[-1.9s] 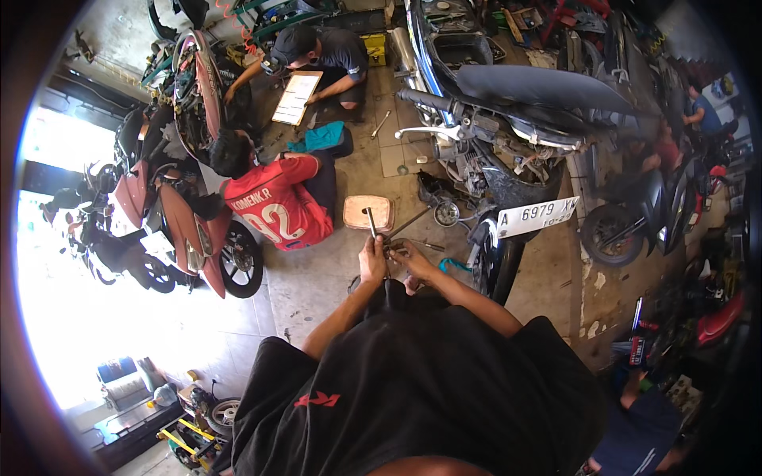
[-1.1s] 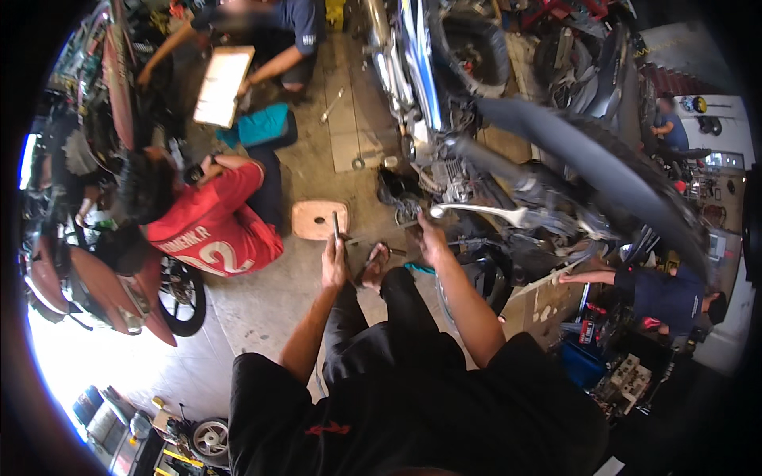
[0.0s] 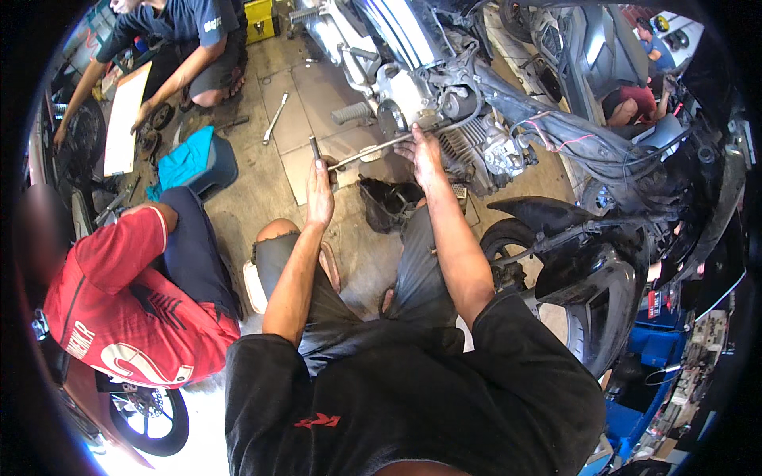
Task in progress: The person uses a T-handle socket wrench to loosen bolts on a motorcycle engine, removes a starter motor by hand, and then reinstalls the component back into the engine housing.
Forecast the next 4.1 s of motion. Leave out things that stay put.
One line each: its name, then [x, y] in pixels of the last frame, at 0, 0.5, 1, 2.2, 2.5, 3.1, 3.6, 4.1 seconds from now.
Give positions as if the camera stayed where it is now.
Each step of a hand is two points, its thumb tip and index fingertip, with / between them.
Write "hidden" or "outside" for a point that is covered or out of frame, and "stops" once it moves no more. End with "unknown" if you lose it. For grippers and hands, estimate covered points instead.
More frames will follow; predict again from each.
T-handle socket wrench: [367, 151] [368, 165] [380, 151] [364, 156] [352, 166] [366, 173] [371, 165] [373, 163]
left hand: [318, 161]/[336, 166] [323, 183]/[336, 175] [323, 158]/[335, 150] [297, 106]/[299, 119] [287, 141]/[283, 148] [309, 193]/[327, 199] [363, 271]/[364, 274] [364, 274]/[366, 276]
right hand: [415, 124]/[409, 129] [416, 132]/[407, 138] [357, 189]/[350, 192] [313, 175]/[311, 200] [305, 203]/[306, 222] [358, 174]/[350, 165] [366, 163]/[362, 161] [371, 165]/[371, 157]

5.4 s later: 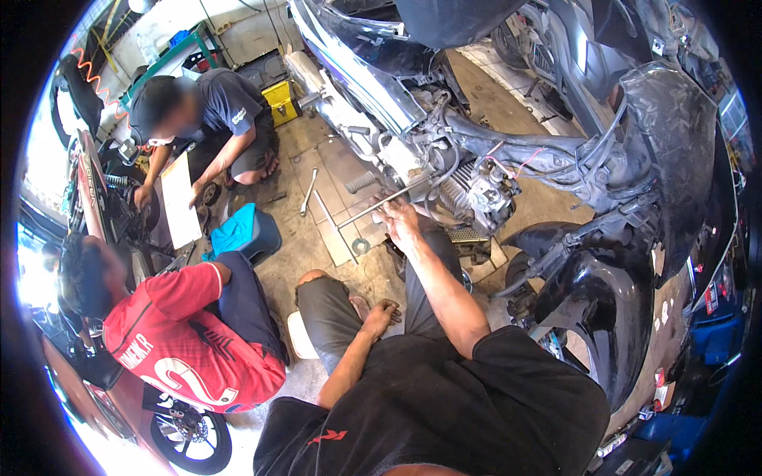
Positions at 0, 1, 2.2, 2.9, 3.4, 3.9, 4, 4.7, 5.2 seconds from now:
T-handle socket wrench: [380, 203] [383, 211] [386, 216] [380, 234] [387, 266] [381, 268] [386, 269] [390, 264] [393, 266]
left hand: [395, 304]/[398, 307] [394, 305]/[398, 306] [394, 310]/[399, 308] [374, 294]/[379, 290] [395, 295]/[382, 283] [392, 299]/[392, 298] [395, 299]/[394, 299] [403, 303]/[400, 299] [403, 303]/[400, 299]
right hand: [385, 202]/[384, 193] [385, 195]/[385, 193] [392, 208]/[394, 201] [380, 214]/[380, 225] [379, 273]/[385, 271] [430, 181]/[453, 176] [434, 179]/[457, 176] [444, 176]/[462, 177] [445, 175]/[463, 176]

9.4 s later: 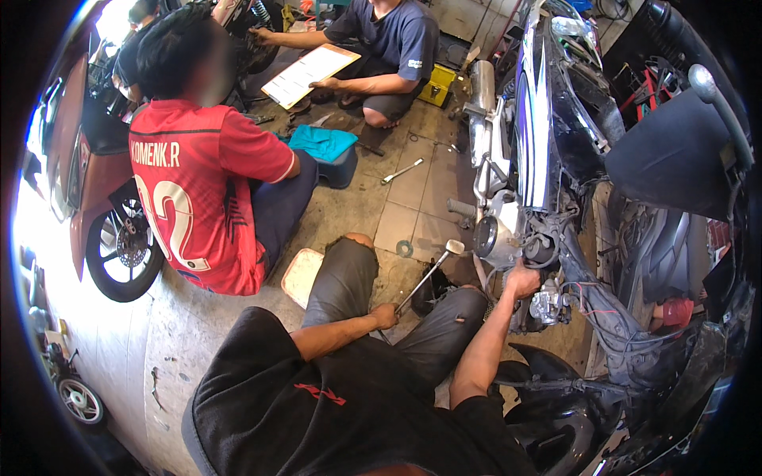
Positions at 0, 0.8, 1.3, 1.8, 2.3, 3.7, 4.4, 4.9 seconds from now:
T-handle socket wrench: [420, 283] [419, 283] [398, 290] [399, 292] [390, 293] hidden hidden hidden
black plastic drain pan: [429, 290] [429, 290] [429, 290] [429, 290] [429, 290] [429, 290] [462, 334] [457, 333]
left hand: [398, 319]/[398, 312] [398, 320]/[396, 313] [388, 320]/[382, 311] [386, 319]/[382, 307] [379, 321]/[376, 312] [373, 269]/[381, 271] [438, 329]/[442, 324] [433, 336]/[432, 331]
right hand: [520, 257]/[527, 272] [518, 256]/[525, 272] [514, 253]/[524, 261] [520, 262]/[526, 261] [473, 311]/[477, 308] [432, 349]/[434, 350] [423, 356]/[434, 356] [421, 357]/[428, 354]

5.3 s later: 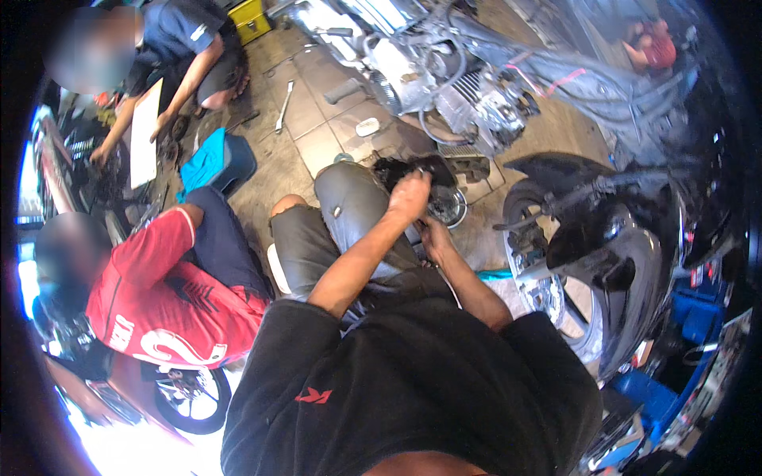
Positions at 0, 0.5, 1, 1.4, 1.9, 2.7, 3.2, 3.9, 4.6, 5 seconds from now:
left hand: [422, 190]/[422, 183] [418, 193]/[420, 173] [454, 210]/[459, 194] [442, 117]/[430, 97] [448, 69]/[444, 65] [445, 73]/[417, 68] [450, 71]/[427, 57] [452, 72]/[433, 53] [441, 69]/[417, 47] [452, 76]/[422, 48]
right hand: [419, 213]/[415, 210] [420, 195]/[419, 187] [453, 212]/[448, 206] [458, 219]/[457, 215] [466, 252]/[466, 250] [453, 259]/[453, 257] [462, 268]/[463, 266] [471, 269]/[469, 266] [466, 260]/[466, 257] [469, 261]/[468, 257]

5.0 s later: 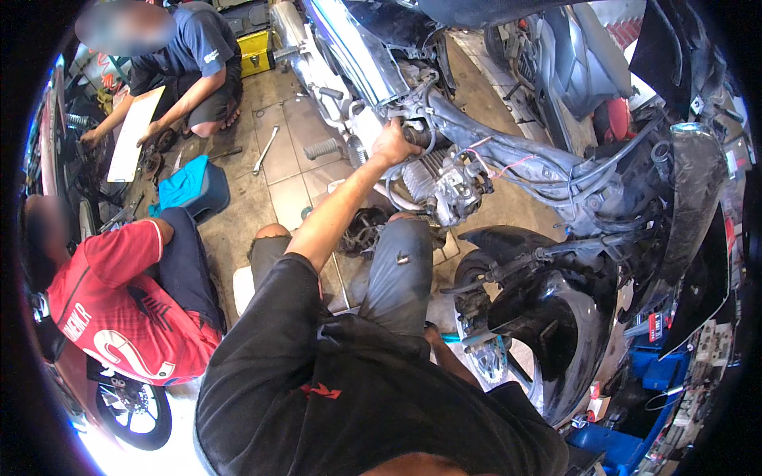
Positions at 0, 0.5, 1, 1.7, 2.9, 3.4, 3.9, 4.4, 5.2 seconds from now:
cylindrical starter motor: [413, 134] [404, 136] [287, 210] [305, 260] [290, 296] [293, 296] [299, 294] [302, 300] [311, 297]
left hand: [419, 150]/[397, 120] [415, 152]/[394, 124] [333, 213]/[322, 183] [322, 290]/[316, 239] [317, 326]/[289, 258] [316, 327]/[282, 262] [322, 323]/[290, 262] [316, 330]/[298, 267] [325, 323]/[310, 266]
right hand: [417, 324]/[417, 321] [421, 330]/[422, 327] [414, 306]/[416, 303] [414, 252]/[418, 242] [389, 306]/[391, 264] [379, 291]/[378, 264] [377, 292]/[388, 263] [390, 282]/[386, 270] [389, 284]/[402, 264]

